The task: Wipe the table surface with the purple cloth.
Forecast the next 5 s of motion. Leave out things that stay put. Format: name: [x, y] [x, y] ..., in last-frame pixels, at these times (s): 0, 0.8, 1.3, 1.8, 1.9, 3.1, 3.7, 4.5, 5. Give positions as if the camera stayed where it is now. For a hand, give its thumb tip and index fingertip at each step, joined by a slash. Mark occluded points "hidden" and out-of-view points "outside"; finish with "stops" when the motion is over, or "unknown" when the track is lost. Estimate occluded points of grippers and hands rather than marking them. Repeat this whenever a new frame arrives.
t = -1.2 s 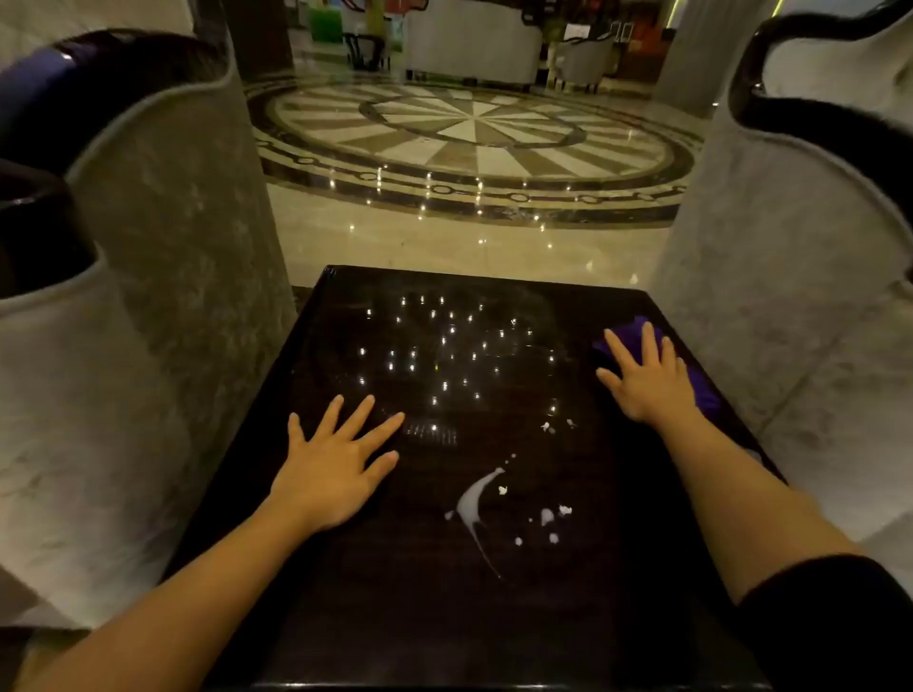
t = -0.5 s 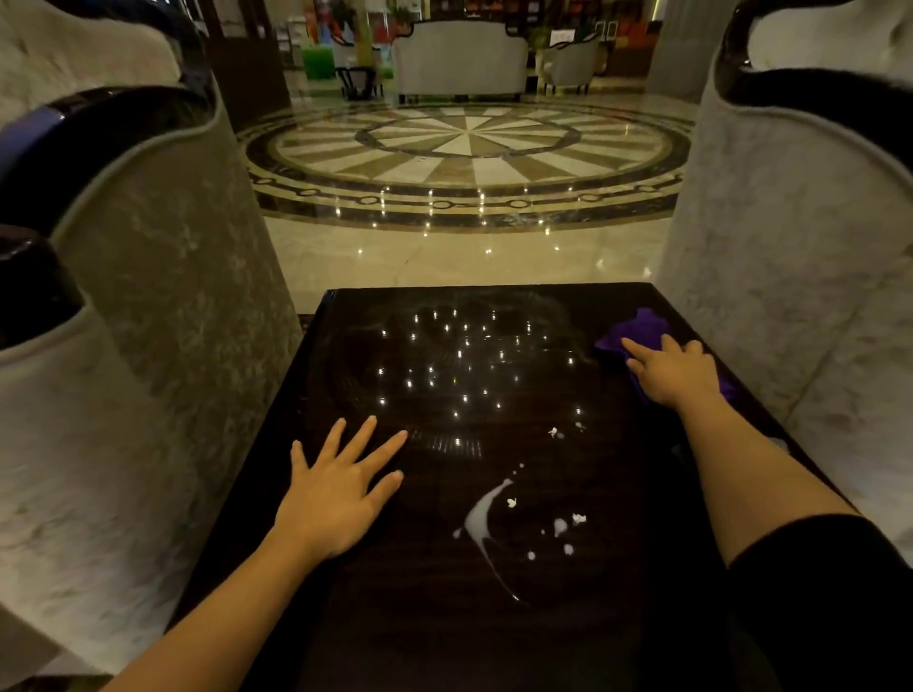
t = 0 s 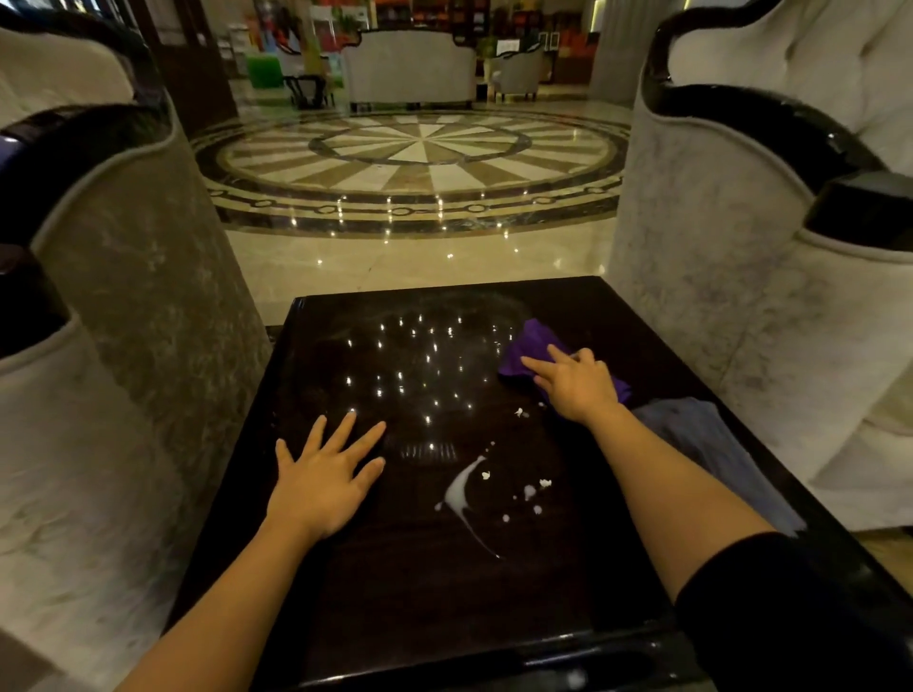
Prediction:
purple cloth: [553, 364] [464, 507] outside [504, 649] [539, 514] [491, 653] outside [541, 367] [620, 332]
small white crumbs: [524, 459] [475, 541] hidden hidden hidden hidden hidden hidden hidden
left hand: [380, 453]/[380, 413] [382, 456]/[380, 417] [381, 453]/[378, 415] [380, 453]/[379, 415] [382, 453]/[379, 416] [380, 455]/[379, 416] [377, 453]/[372, 413] [324, 442]/[311, 408] [376, 472]/[365, 430]
right hand: [534, 373]/[521, 353] [465, 518]/[434, 492] outside [546, 627]/[498, 591] [565, 496]/[522, 461] [493, 682]/[467, 616] outside [532, 345]/[526, 318] [618, 314]/[615, 303]

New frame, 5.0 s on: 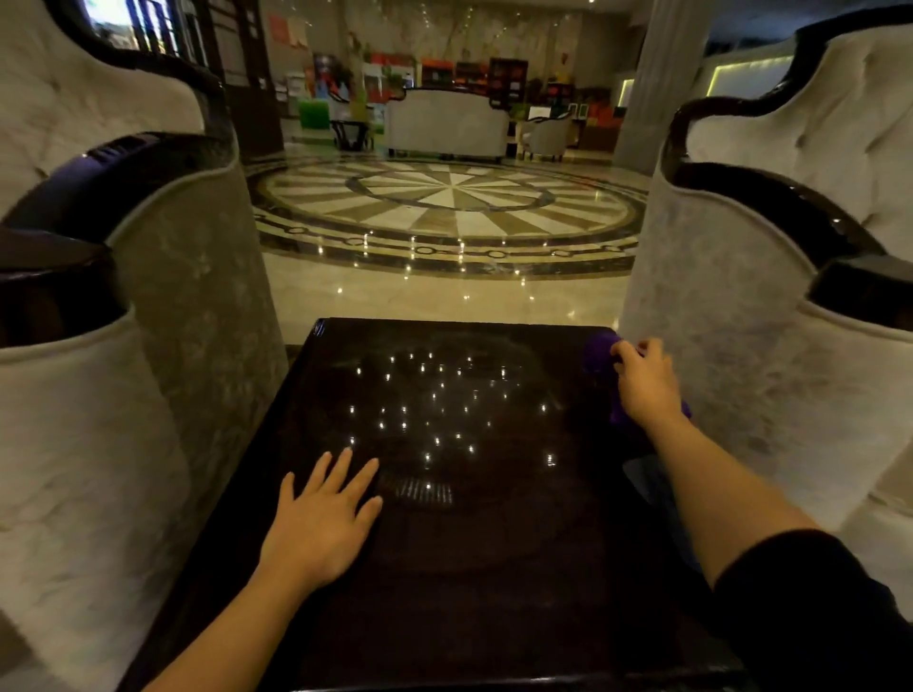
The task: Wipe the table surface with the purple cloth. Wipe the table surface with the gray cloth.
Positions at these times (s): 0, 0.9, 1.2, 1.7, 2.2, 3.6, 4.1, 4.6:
purple cloth: [622, 380] [615, 400] stops
gray cloth: [659, 499] [659, 499] [743, 583] [648, 531] [483, 468] [697, 594] [646, 596] outside
right hand: [621, 363]/[619, 353] [648, 462]/[651, 418] [641, 502]/[655, 452] [600, 477]/[601, 434] [474, 443]/[459, 406] [631, 472]/[615, 423] [588, 497]/[590, 453] [454, 675]/[420, 605]

